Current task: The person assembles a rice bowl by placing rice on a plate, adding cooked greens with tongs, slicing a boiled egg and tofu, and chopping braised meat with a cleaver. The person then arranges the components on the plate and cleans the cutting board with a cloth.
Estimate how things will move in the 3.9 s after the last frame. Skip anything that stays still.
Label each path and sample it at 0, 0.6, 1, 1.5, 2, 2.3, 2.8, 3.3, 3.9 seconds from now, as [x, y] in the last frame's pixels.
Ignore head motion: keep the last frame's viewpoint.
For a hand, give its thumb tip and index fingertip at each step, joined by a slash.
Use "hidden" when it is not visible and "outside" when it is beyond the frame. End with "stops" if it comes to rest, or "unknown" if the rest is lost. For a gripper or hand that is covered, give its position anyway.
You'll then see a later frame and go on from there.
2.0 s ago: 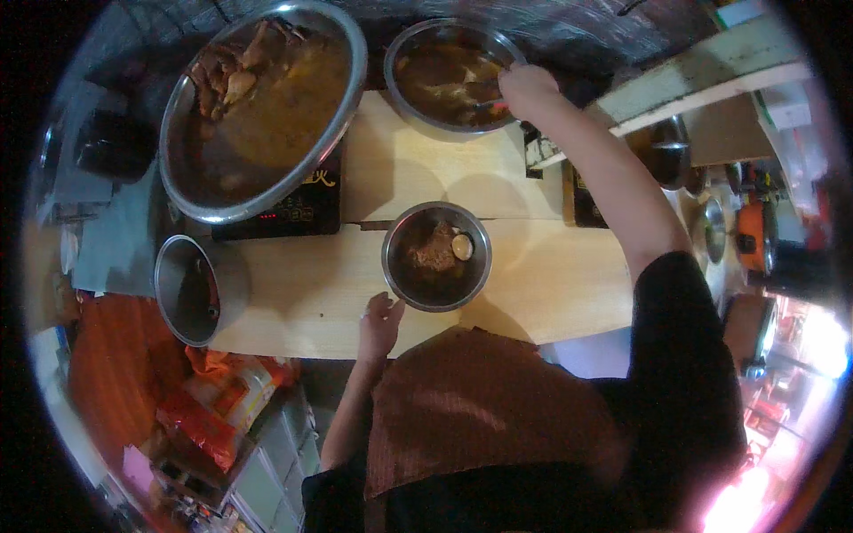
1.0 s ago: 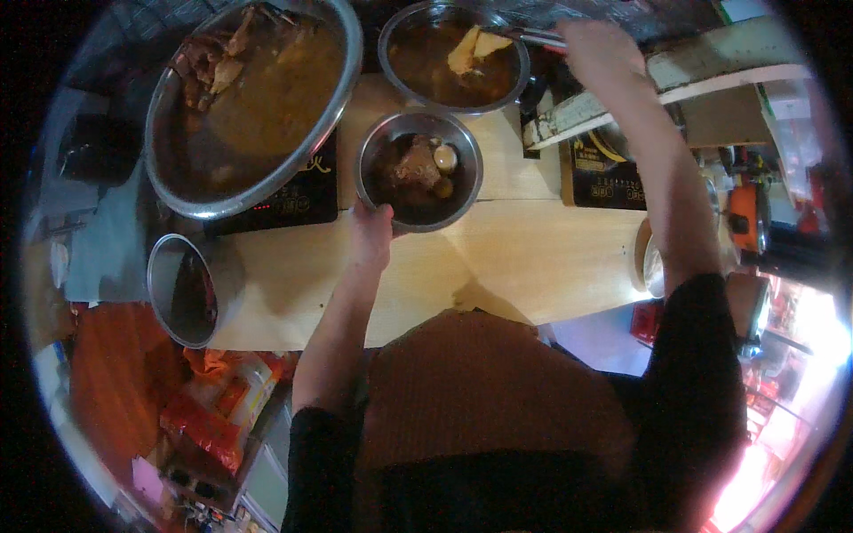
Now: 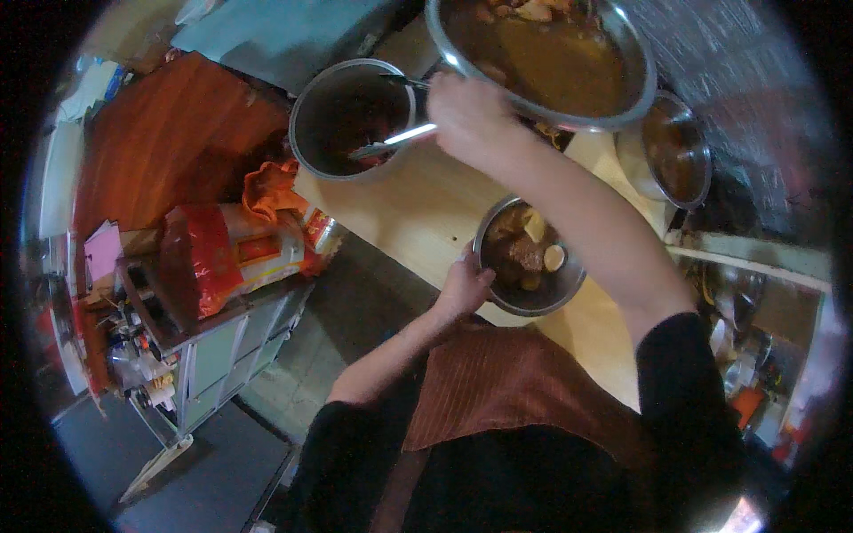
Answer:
small steel bowl of braised meat and egg: [529, 256] [529, 241] [578, 272] [567, 310] [446, 334] [455, 335] [382, 251] [236, 4] hidden
braised tofu pieces: [525, 223] [538, 215] [586, 245] [571, 282] [429, 309] [439, 312] [369, 229] [228, 14] hidden
white plate of rice: [678, 394] [678, 394] [671, 385] [678, 401] [624, 326] [622, 315] [624, 323] [643, 326] [645, 332]
left hand: [492, 272]/[489, 242] [490, 259]/[490, 230] [540, 296]/[542, 279] [526, 343]/[526, 321] [412, 378]/[407, 355] [429, 379]/[421, 355] [355, 303]/[357, 288] [238, 20]/[234, 26] outside
right hand: [448, 124]/[447, 94] [636, 328]/[635, 319] [651, 405]/[645, 401] [651, 418]/[648, 412] [639, 368]/[634, 347] [647, 359]/[639, 344] [645, 367]/[638, 350] [627, 377]/[624, 365] [607, 380]/[602, 371]

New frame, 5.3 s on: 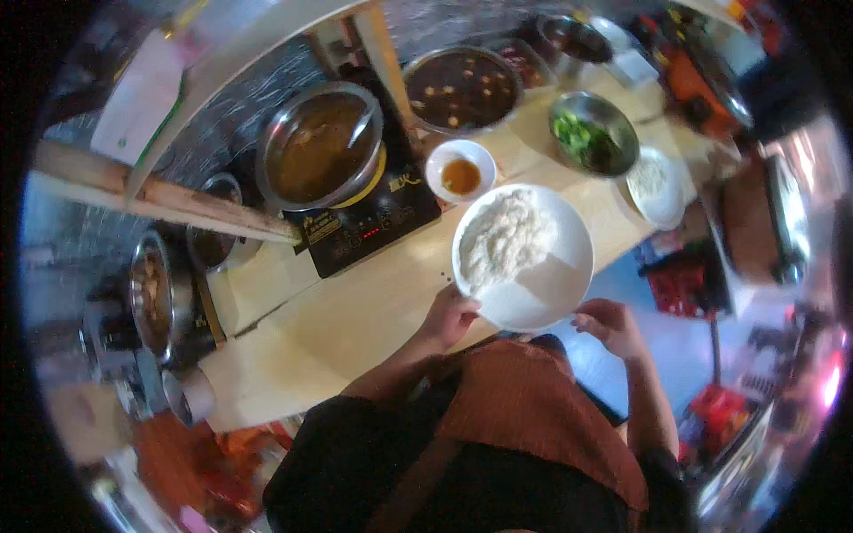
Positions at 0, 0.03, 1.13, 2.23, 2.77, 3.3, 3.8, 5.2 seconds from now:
metal tongs with red grips: hidden hidden [169, 343] [473, 108] [601, 45] [543, 45] outside [547, 51]
white plate of rice: [522, 257] [516, 247] [338, 270] [387, 240] [422, 221] [438, 203] [457, 108] [441, 139]
portion of cooked leafy greens: [578, 136] [578, 136] [578, 136] [578, 136] [578, 136] [578, 136] outside [457, 185]
left hand: [476, 301]/[486, 279] [471, 296]/[480, 274] [373, 320]/[360, 309] [377, 311]/[369, 290] [402, 314]/[389, 274] [449, 300]/[424, 271] [446, 188]/[435, 166] [440, 228]/[419, 199]
right hand: [576, 317]/[572, 313] [580, 297]/[576, 292] [187, 295]/[182, 287] [498, 142]/[427, 106] [623, 50]/[619, 33] [555, 50]/[555, 49] [631, 23]/[623, 0] [571, 60]/[566, 51]

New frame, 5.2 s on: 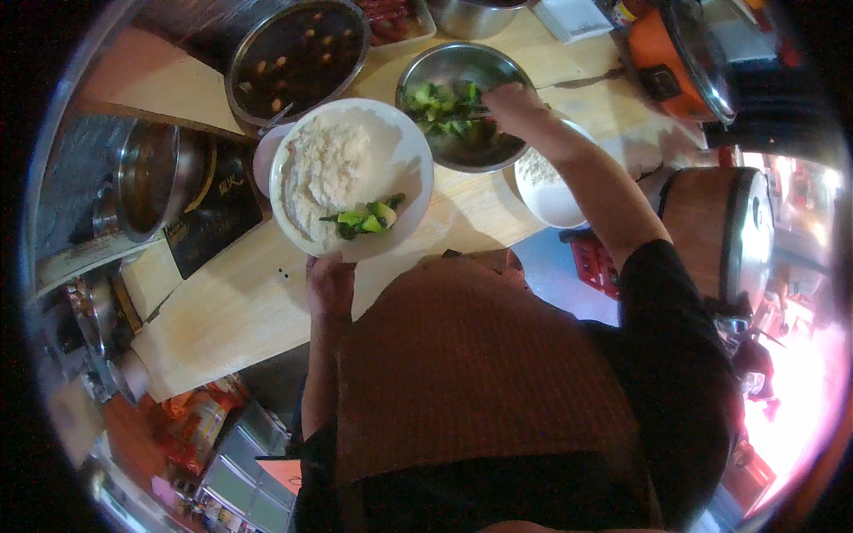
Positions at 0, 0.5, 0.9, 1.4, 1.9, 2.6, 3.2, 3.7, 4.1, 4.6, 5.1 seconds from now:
metal tongs with red grips: [469, 111] [527, 87] [438, 156] [436, 178] [391, 193] [505, 138] [476, 117] [494, 108] [442, 175] [422, 222] [514, 131]
white plate of rice: [352, 180] [363, 151] [385, 149] [370, 154] [363, 163] [340, 181] [331, 182] [348, 163] [345, 172] [327, 190] [290, 229]
portion of cooked leafy greens: [364, 217] [378, 187] [392, 181] [375, 196] [372, 209] [351, 215] [343, 213] [359, 198] [364, 215] [341, 228] [315, 255]
left hand: [333, 255]/[326, 226] [351, 222]/[342, 187] [365, 219]/[358, 180] [355, 230]/[350, 195] [349, 239]/[342, 200] [325, 257]/[319, 222] [321, 260]/[310, 224] [337, 236]/[332, 202] [331, 255]/[327, 218] [317, 271]/[310, 232] [296, 309]/[285, 277]
right hand: [499, 118]/[497, 109] [554, 120]/[556, 94] [482, 184]/[475, 137] [480, 209]/[479, 173] [456, 189]/[450, 176] [535, 128]/[539, 117] [508, 125]/[508, 116] [553, 153]/[551, 117] [491, 203]/[484, 166] [475, 231]/[466, 206] [535, 147]/[540, 123]

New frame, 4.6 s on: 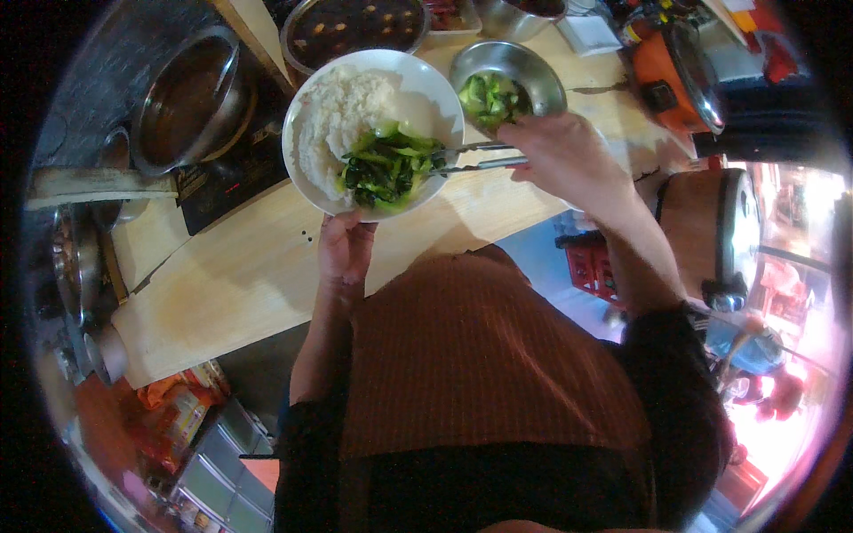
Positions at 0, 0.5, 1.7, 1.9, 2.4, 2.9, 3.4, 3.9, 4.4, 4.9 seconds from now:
metal tongs with red grips: [476, 157] [536, 114] [532, 79] [556, 79] [449, 168] [453, 158] [405, 171] [532, 77] [486, 119] [280, 257]
white plate of rice: [373, 135] [325, 173] [366, 157] [373, 148] [381, 143] [365, 149] [347, 161] [331, 169] [323, 188] [318, 213]
portion of cooked leafy greens: [388, 168] [348, 203] [385, 183] [392, 174] [401, 176] [387, 178] [373, 188] [349, 191] [344, 213] [341, 239]
left hand: [354, 212]/[346, 178] [323, 255]/[310, 226] [357, 232]/[346, 197] [363, 217]/[355, 185] [366, 217]/[358, 183] [359, 229]/[347, 192] [349, 239]/[338, 203] [331, 251]/[318, 210] [325, 268]/[316, 235] [321, 292]/[315, 256]
right hand: [523, 167]/[518, 143] [551, 129]/[555, 110] [554, 107]/[555, 85] [577, 108]/[581, 82] [499, 170]/[500, 141] [495, 161]/[494, 136] [465, 162]/[455, 130] [564, 126]/[560, 81] [520, 130]/[521, 100] [381, 162]/[359, 155]

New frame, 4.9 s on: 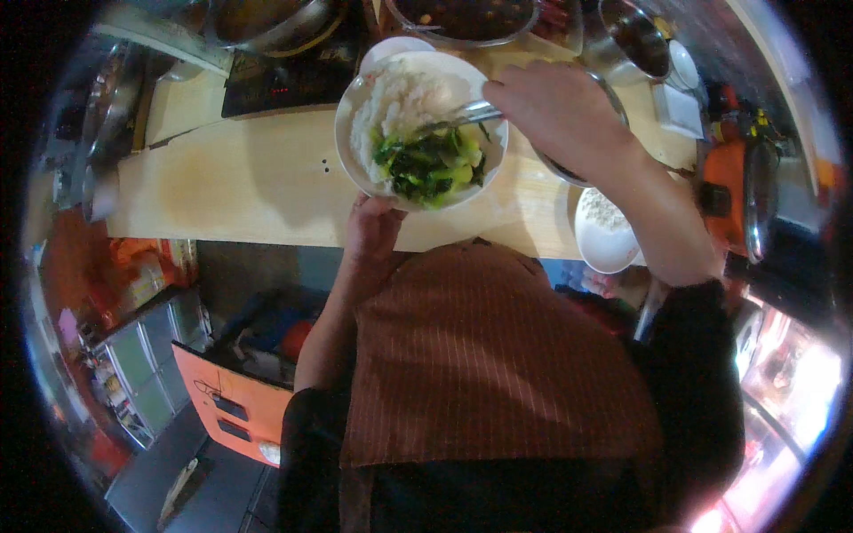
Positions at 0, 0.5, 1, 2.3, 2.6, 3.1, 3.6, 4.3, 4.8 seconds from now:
metal tongs with red grips: [461, 116] [600, 146] [614, 124] [620, 92] [620, 92] hidden hidden hidden hidden
white plate of rice: [421, 131] [387, 132] [390, 126] [339, 158] [325, 167] [265, 134] [261, 130] [561, 126] [542, 92]
portion of cooked leafy greens: [429, 163] [393, 164] [399, 155] [362, 186] [349, 199] [295, 151] [301, 137] [567, 109] [554, 79]
left hand: [388, 197]/[395, 166] [353, 205]/[355, 174] [349, 199]/[356, 166] [325, 245]/[323, 212] [316, 252]/[312, 221] [273, 214]/[265, 191] [297, 201]/[275, 186] [600, 142]/[585, 149] [579, 119]/[559, 122]
right hand: [519, 113]/[506, 98] [621, 143]/[622, 142] [643, 158]/[637, 136] [517, 138]/[513, 128] [392, 147]/[402, 151] [354, 99]/[342, 104] [386, 108]/[400, 113] [604, 37]/[595, 44] outside/[576, 5]

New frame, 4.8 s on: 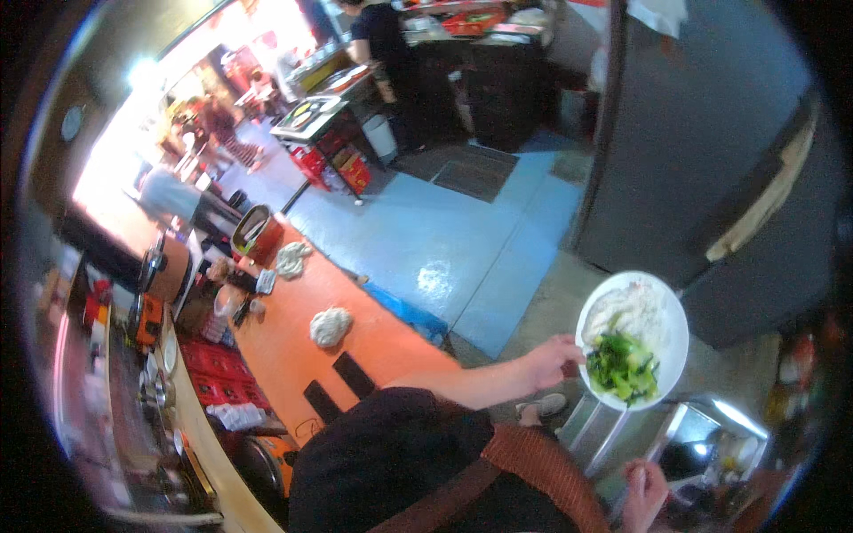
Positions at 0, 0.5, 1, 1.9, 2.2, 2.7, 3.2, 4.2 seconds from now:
white plate of rice: [632, 340] [738, 298] [770, 319] [777, 327] [736, 342] [706, 354] [711, 372] [717, 403]
portion of cooked leafy greens: [622, 366] [727, 308] [761, 320] [765, 320] [722, 328] [693, 334] [704, 354] [714, 384]
left hand: [590, 348]/[602, 337] [701, 278]/[706, 274] [744, 286]/[750, 293] [753, 286]/[763, 295] [719, 294]/[730, 309] [697, 298]/[699, 315] [735, 416]/[725, 438] unknown
right hand: [642, 459]/[635, 457] [737, 373]/[732, 378] [743, 362]/[736, 370] [706, 355]/[704, 363] [692, 318]/[701, 332] [677, 301]/[684, 316] [691, 334]/[690, 348] [711, 358]/[700, 366]

